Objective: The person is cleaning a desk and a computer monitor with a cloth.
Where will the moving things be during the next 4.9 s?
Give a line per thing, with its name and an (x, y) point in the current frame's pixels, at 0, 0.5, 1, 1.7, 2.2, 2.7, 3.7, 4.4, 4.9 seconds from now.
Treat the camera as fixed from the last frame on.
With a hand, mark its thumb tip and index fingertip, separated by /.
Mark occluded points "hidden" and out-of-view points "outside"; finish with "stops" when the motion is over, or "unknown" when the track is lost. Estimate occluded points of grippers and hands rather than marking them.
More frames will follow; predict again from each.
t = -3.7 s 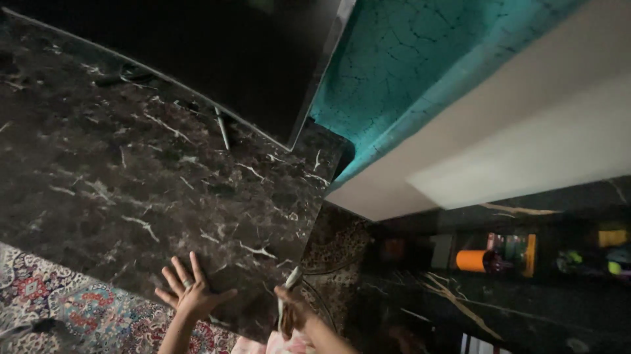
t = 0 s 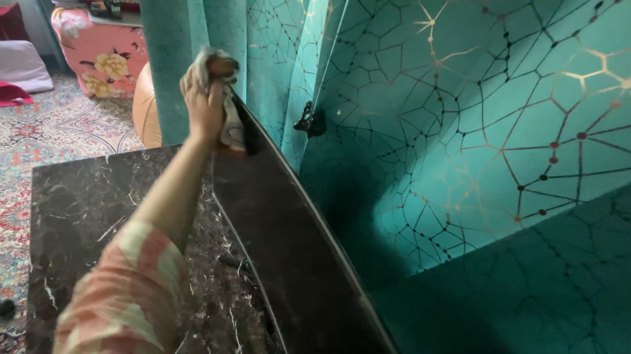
grey and orange cloth: (222, 93) (260, 201) (301, 279) outside outside outside outside outside outside
left hand: (223, 84)/(216, 60) (268, 185)/(265, 177) (309, 244)/(275, 204) outside/(315, 344) outside outside outside outside outside

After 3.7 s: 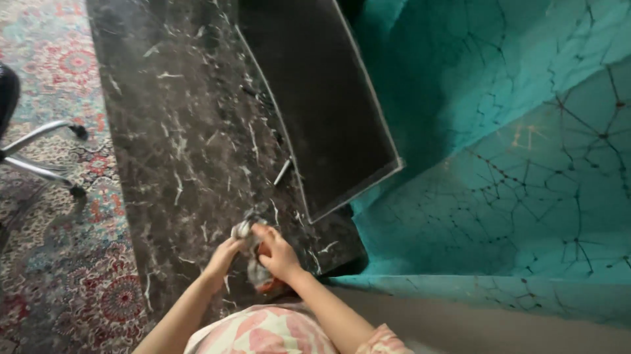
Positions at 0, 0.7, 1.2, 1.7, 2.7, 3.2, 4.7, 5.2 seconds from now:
grey and orange cloth: (256, 251) (342, 218) (347, 240) (353, 233) (245, 231) (221, 239) (241, 243) (241, 243)
curved black computer monitor: (315, 84) (315, 84) (315, 84) (315, 84) (315, 84) (315, 84) (307, 79) (296, 75)
left hand: (242, 242)/(249, 241) (342, 251)/(304, 199) (348, 222)/(331, 186) (346, 220)/(328, 182) (255, 266)/(241, 222) (192, 285)/(185, 261) (279, 217)/(273, 184) outside
right hand: (261, 255)/(260, 225) (328, 217)/(333, 207) (320, 247)/(327, 226) (324, 215)/(323, 192) (241, 243)/(244, 220) (218, 248)/(219, 225) (327, 205)/(332, 208) (315, 203)/(315, 188)

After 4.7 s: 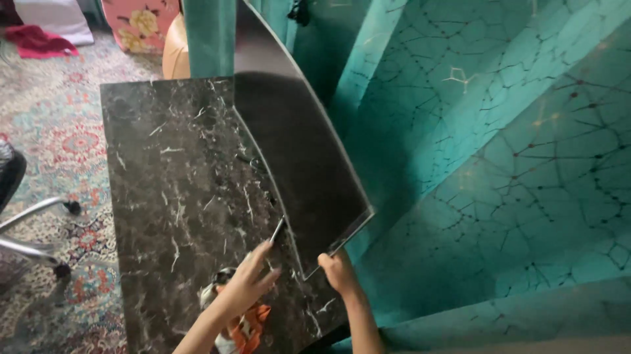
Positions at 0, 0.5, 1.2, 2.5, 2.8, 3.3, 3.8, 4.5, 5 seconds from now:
grey and orange cloth: (237, 320) (237, 320) (237, 320) (237, 320) (237, 320) (241, 285) (194, 307) (180, 331) (276, 316)
left hand: (277, 273)/(270, 241) (282, 75)/(267, 69) (266, 71)/(262, 70) (215, 180)/(215, 173) (184, 285)/(182, 262) outside/(188, 301) outside/(184, 306) outside/(165, 327) outside/(170, 339)
right hand: (322, 258)/(328, 260) (310, 257)/(309, 242) (304, 264)/(310, 244) (301, 314)/(308, 298) (247, 308)/(254, 284) (247, 296)/(250, 274) (208, 334)/(209, 304) (199, 347)/(200, 330) (268, 335)/(283, 305)

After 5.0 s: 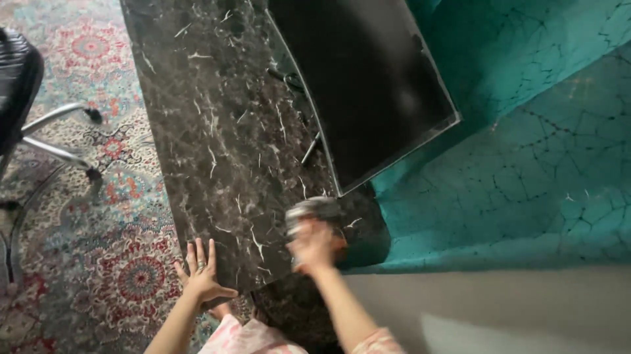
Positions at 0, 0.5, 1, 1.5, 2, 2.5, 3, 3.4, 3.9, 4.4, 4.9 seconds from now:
grey and orange cloth: (314, 228) (316, 201) (241, 219) (281, 246) (359, 221) (262, 248) (326, 251) (233, 299) (247, 212) (188, 152) (202, 230)
left hand: (235, 298)/(208, 240) (247, 303)/(214, 244) (242, 300)/(215, 241) (242, 296)/(214, 238) (235, 291)/(208, 233) (244, 278)/(217, 224) (238, 285)/(214, 226) (238, 286)/(214, 227) (229, 289)/(220, 233) (164, 258)/(181, 237) (122, 214)/(129, 211)
right hand: (295, 244)/(309, 221) (303, 198)/(315, 193) (234, 244)/(225, 231) (267, 262)/(265, 244) (353, 224)/(366, 215) (276, 261)/(298, 263) (336, 270)/(337, 252) (265, 296)/(267, 292) (264, 231)/(278, 214) (212, 178)/(235, 159) (239, 252)/(248, 235)

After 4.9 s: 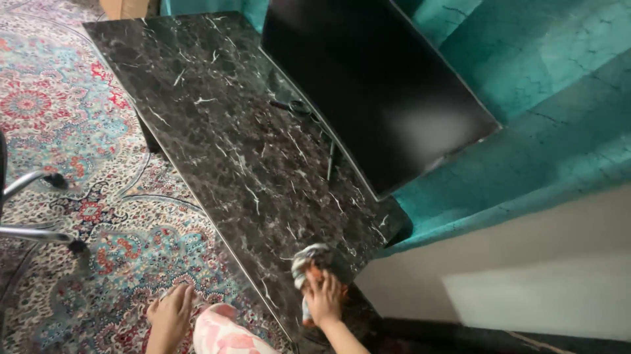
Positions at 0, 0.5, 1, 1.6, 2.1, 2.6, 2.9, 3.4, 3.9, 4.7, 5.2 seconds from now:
grey and orange cloth: (315, 277) (244, 187) (228, 215) (137, 107) (176, 182) (127, 96) (105, 60) (248, 119) (228, 56) (230, 49) (161, 47)
left hand: (189, 291)/(190, 286) (154, 283)/(153, 283) (118, 228)/(120, 229) (20, 122)/(28, 128) (28, 105)/(36, 113) (54, 103)/(54, 111) (90, 63)/(93, 64) (136, 80)/(142, 53) (136, 76)/(144, 49) (135, 80)/(142, 55) (134, 86)/(145, 61)
right hand: (304, 287)/(308, 269) (228, 189)/(238, 173) (221, 239)/(213, 222) (130, 123)/(123, 105) (171, 202)/(160, 185) (119, 107)/(108, 93) (96, 72)/(85, 52) (252, 107)/(256, 112) (220, 59)/(228, 48) (221, 49)/(229, 43) (148, 49)/(154, 41)

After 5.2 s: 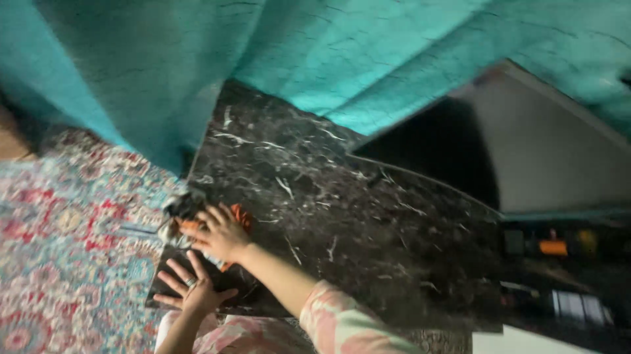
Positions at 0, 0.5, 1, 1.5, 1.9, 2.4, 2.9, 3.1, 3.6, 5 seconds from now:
grey and orange cloth: (200, 224) (323, 221) (226, 203) (225, 239) (312, 278) (236, 271) (325, 293) (269, 278) (328, 298) (324, 310)
left hand: (238, 292)/(189, 252) (229, 294)/(175, 255) (227, 296)/(170, 253) (220, 294)/(182, 252) (223, 299)/(168, 253) (221, 290)/(168, 253) (221, 296)/(165, 251) (221, 288)/(171, 241) (262, 292)/(283, 270) (286, 293)/(299, 279)
right hand: (194, 245)/(186, 228) (307, 216)/(318, 202) (212, 211)/(219, 190) (203, 253)/(213, 227) (310, 269)/(316, 257) (218, 280)/(225, 265) (315, 282)/(328, 280) (249, 298)/(261, 275) (313, 293)/(333, 298) (308, 306)/(329, 312)

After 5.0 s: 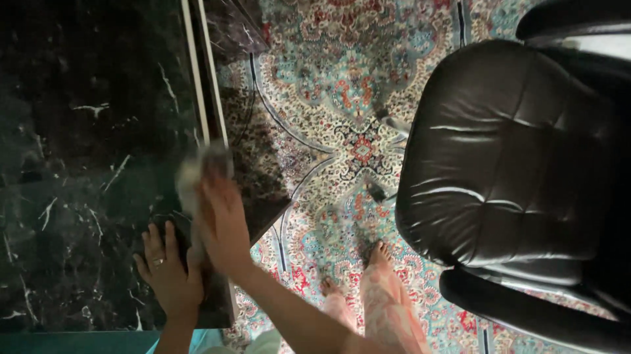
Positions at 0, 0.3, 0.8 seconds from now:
grey and orange cloth: (203, 187) (244, 147) (241, 155)
dark sliding keyboard tray: (204, 69) (204, 69) (188, 86)
left hand: (190, 247)/(166, 224) (179, 252)/(156, 230) (189, 310)/(164, 290)
right hand: (199, 217)/(203, 182) (231, 163)/(249, 138) (222, 184)/(243, 149)

